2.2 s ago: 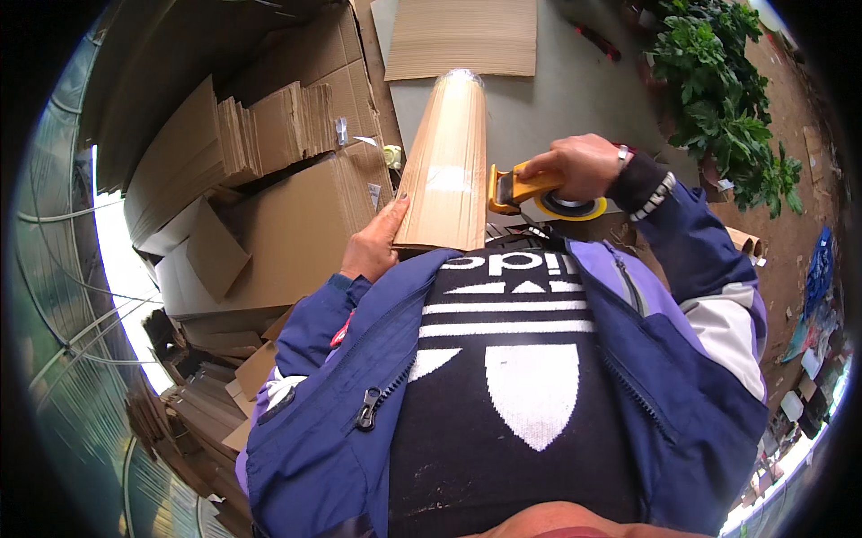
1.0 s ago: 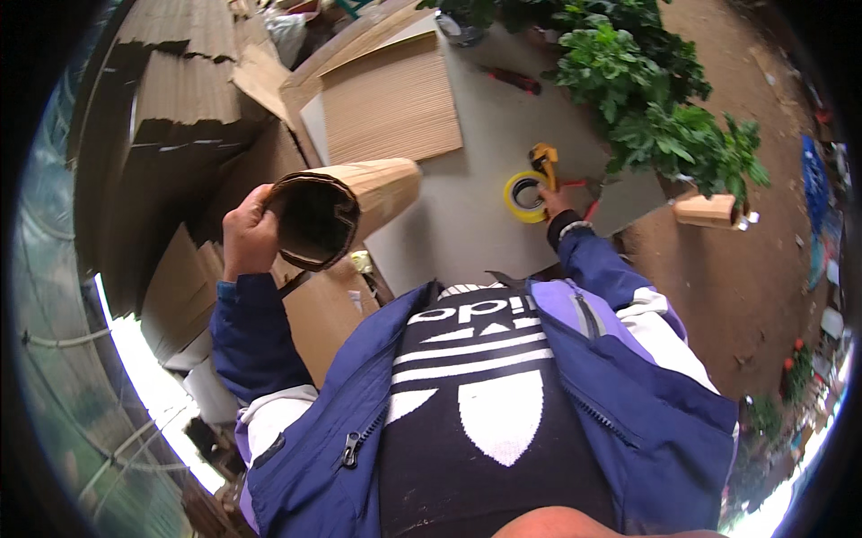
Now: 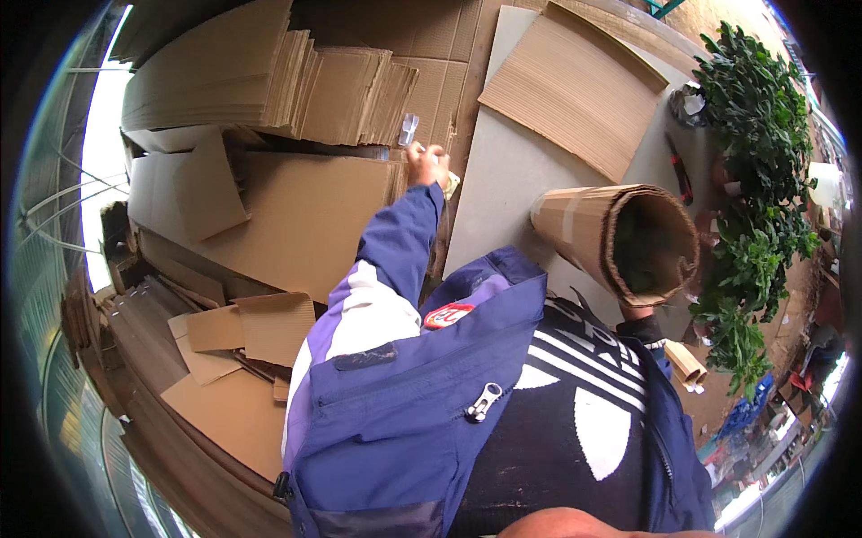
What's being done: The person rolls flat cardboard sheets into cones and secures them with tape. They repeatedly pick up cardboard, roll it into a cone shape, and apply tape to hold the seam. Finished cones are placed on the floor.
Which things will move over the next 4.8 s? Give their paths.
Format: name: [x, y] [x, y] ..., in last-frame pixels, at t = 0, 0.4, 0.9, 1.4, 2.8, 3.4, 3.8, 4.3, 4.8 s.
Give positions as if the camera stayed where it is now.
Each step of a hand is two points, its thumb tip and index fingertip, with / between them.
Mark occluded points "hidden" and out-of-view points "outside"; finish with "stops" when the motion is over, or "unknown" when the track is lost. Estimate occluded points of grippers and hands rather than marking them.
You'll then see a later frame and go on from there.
taped cardboard cone: [613, 237] [621, 254] [639, 242] [639, 242] [639, 242] [639, 242] [639, 242] [639, 242] [639, 266]
white barcode label: [408, 129] [412, 119] [627, 249] [687, 505] [682, 474] [678, 465] [686, 474] [706, 425] [749, 310]
left hand: [448, 158]/[441, 149] [424, 133]/[420, 128] [550, 196]/[548, 183] [647, 350]/[658, 366] [662, 347]/[680, 329] [642, 347]/[677, 334] [647, 353]/[674, 340] [663, 310]/[703, 286] [654, 236]/[667, 216]
right hand: [617, 272]/[619, 257] [624, 288]/[627, 271] [727, 312]/[778, 288] [680, 376]/[699, 380] [663, 356]/[704, 341] [668, 362]/[700, 346] [667, 373]/[681, 372] [699, 337]/[713, 329] [734, 250]/[748, 248]

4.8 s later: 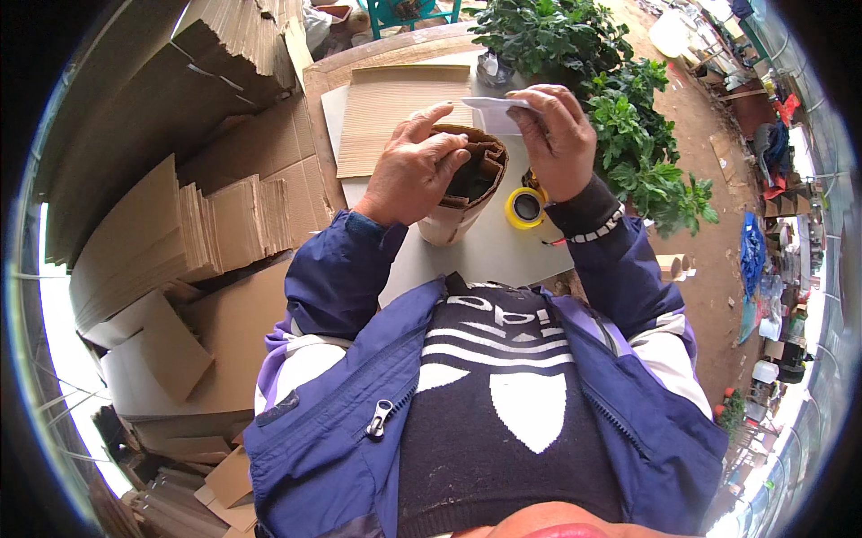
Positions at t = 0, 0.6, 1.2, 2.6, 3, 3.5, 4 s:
taped cardboard cone: [462, 186] [449, 187] [444, 181] [700, 301] [690, 289] [693, 273] [678, 270]
white barcode label: [497, 113] [455, 135] [462, 124] [739, 297] [714, 294] [713, 278] [699, 280]
left hand: [462, 160]/[464, 141] [464, 164]/[466, 148] [441, 153]/[445, 135] [572, 258]/[573, 246] [562, 261]/[568, 240] [561, 263]/[564, 242] [578, 272]/[577, 260]
right hand: [517, 112]/[518, 99] [490, 127]/[490, 120] [480, 127]/[477, 105] [649, 325]/[653, 327] [647, 308]/[649, 312] [642, 292]/[649, 288] [567, 337]/[564, 332]

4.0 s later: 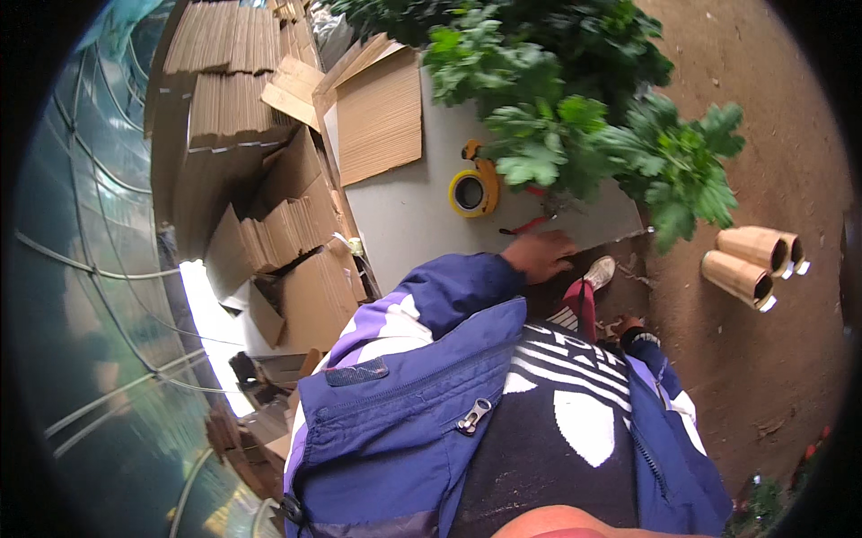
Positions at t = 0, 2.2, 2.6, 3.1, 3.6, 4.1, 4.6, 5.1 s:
wide flat cardboard sheet: hidden [349, 530] [349, 530] [350, 529] outside [360, 522] [366, 517] [366, 517]
left hand: [559, 265]/[564, 248] [356, 384]/[348, 386] [325, 464]/[313, 468] [398, 522]/[391, 535] outside outside outside outside
right hand: [614, 328]/[617, 320] [457, 240]/[446, 235] [459, 261]/[455, 257] [392, 299]/[390, 300] [326, 405]/[327, 406] [364, 520]/[357, 527] [372, 513]/[366, 517] [372, 515]/[367, 518]

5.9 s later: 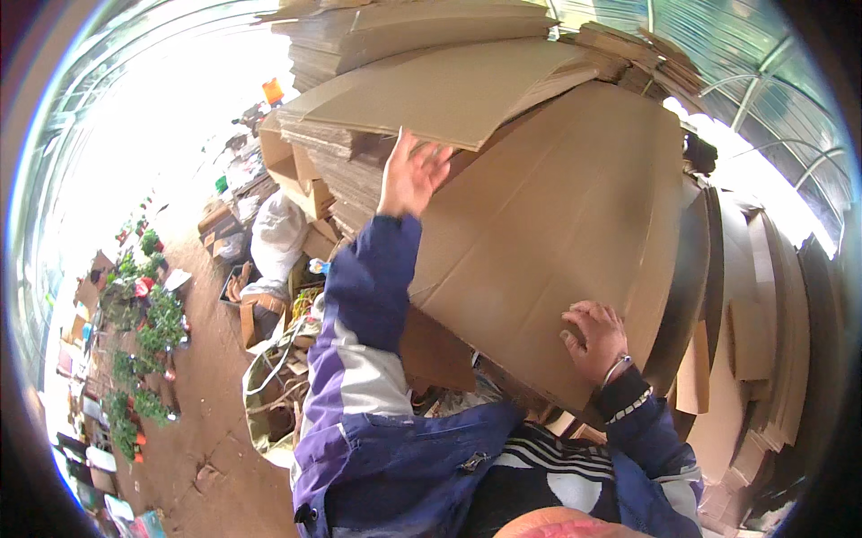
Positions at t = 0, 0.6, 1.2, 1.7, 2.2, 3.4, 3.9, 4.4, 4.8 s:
long creased cardboard sheet: [451, 91] [537, 238] [540, 324] [564, 321] [600, 279] [610, 295] [575, 320] [569, 328] [565, 347]
left hand: [409, 134]/[428, 138] [554, 351]/[573, 346] [438, 386]/[440, 375] [476, 394]/[437, 338] [539, 360]/[570, 328] [466, 341]/[454, 326] [445, 322]/[441, 304] [438, 332]/[446, 313] [431, 353]/[427, 315]
right hand: [567, 337]/[570, 320] [645, 322]/[644, 295] [610, 433]/[634, 392] [635, 417]/[641, 395] [648, 380]/[648, 356] [603, 431]/[610, 408] [637, 411]/[650, 386] [631, 420]/[644, 396] [602, 440]/[614, 413]

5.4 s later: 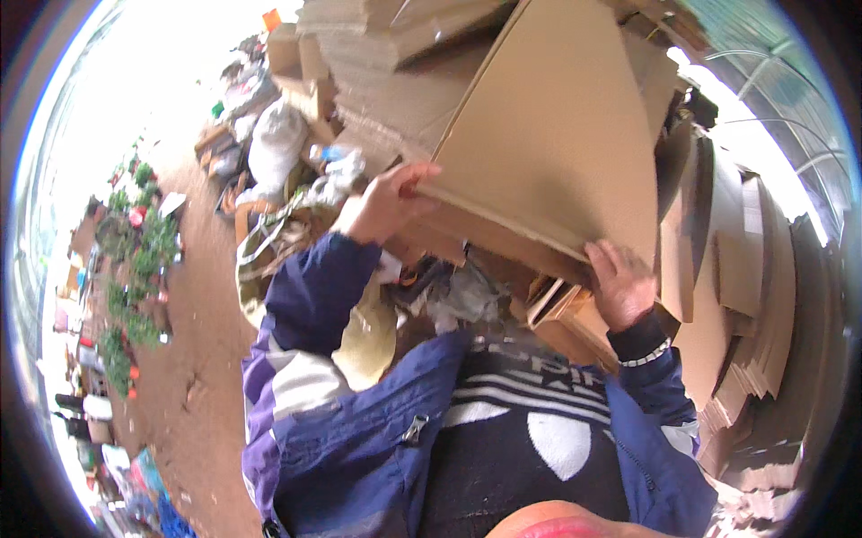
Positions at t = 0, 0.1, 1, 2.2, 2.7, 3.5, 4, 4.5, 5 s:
long creased cardboard sheet: [552, 141] [559, 132] [571, 108] [567, 83] [563, 89] [559, 97] [577, 100] [582, 101] [552, 82]
left hand: [426, 211]/[433, 167] [435, 203]/[435, 152] [480, 189]/[480, 184] [474, 135]/[468, 112] [457, 112]/[459, 94] [476, 135]/[488, 121] [477, 148]/[479, 125] [472, 113]/[488, 95] [480, 129]/[486, 116]
right hand: [604, 265]/[596, 247] [612, 261]/[607, 244] [616, 265]/[626, 244] [651, 194]/[680, 184] [627, 212]/[651, 182] [630, 221]/[638, 189] [647, 190]/[659, 163] [622, 190]/[633, 164] [615, 181]/[617, 150]

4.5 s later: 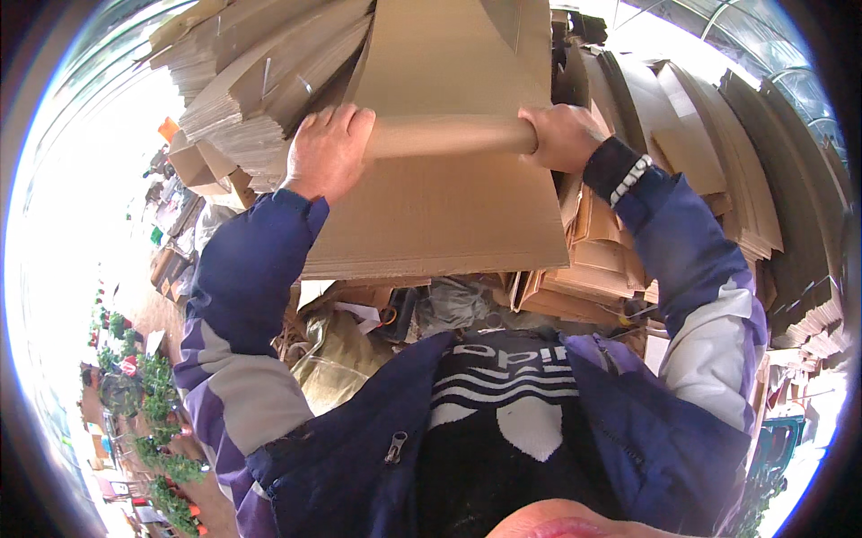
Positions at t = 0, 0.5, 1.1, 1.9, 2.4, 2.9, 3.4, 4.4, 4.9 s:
yellow tape dispenser: hidden hidden hidden [684, 479] [684, 479] [684, 479] [668, 473] [658, 497] [658, 497]
long creased cardboard sheet: [448, 87] [416, 83] [437, 68] [766, 312] [727, 397] [685, 401] [678, 400] [679, 409] [690, 408]
left hand: [355, 151]/[361, 128] [372, 160]/[373, 145] [396, 174]/[387, 147] [668, 273]/[690, 264] [674, 358]/[679, 361] [636, 358]/[646, 365] [626, 382]/[645, 385] [654, 401]/[658, 395] [679, 405]/[674, 399]
right hand: [529, 148]/[528, 119] [520, 143]/[508, 113] [488, 107]/[480, 97] [736, 363]/[750, 350] [682, 428]/[690, 424] [641, 420]/[650, 418] [651, 480]/[650, 497] [640, 425]/[661, 423] [654, 422]/[677, 420]

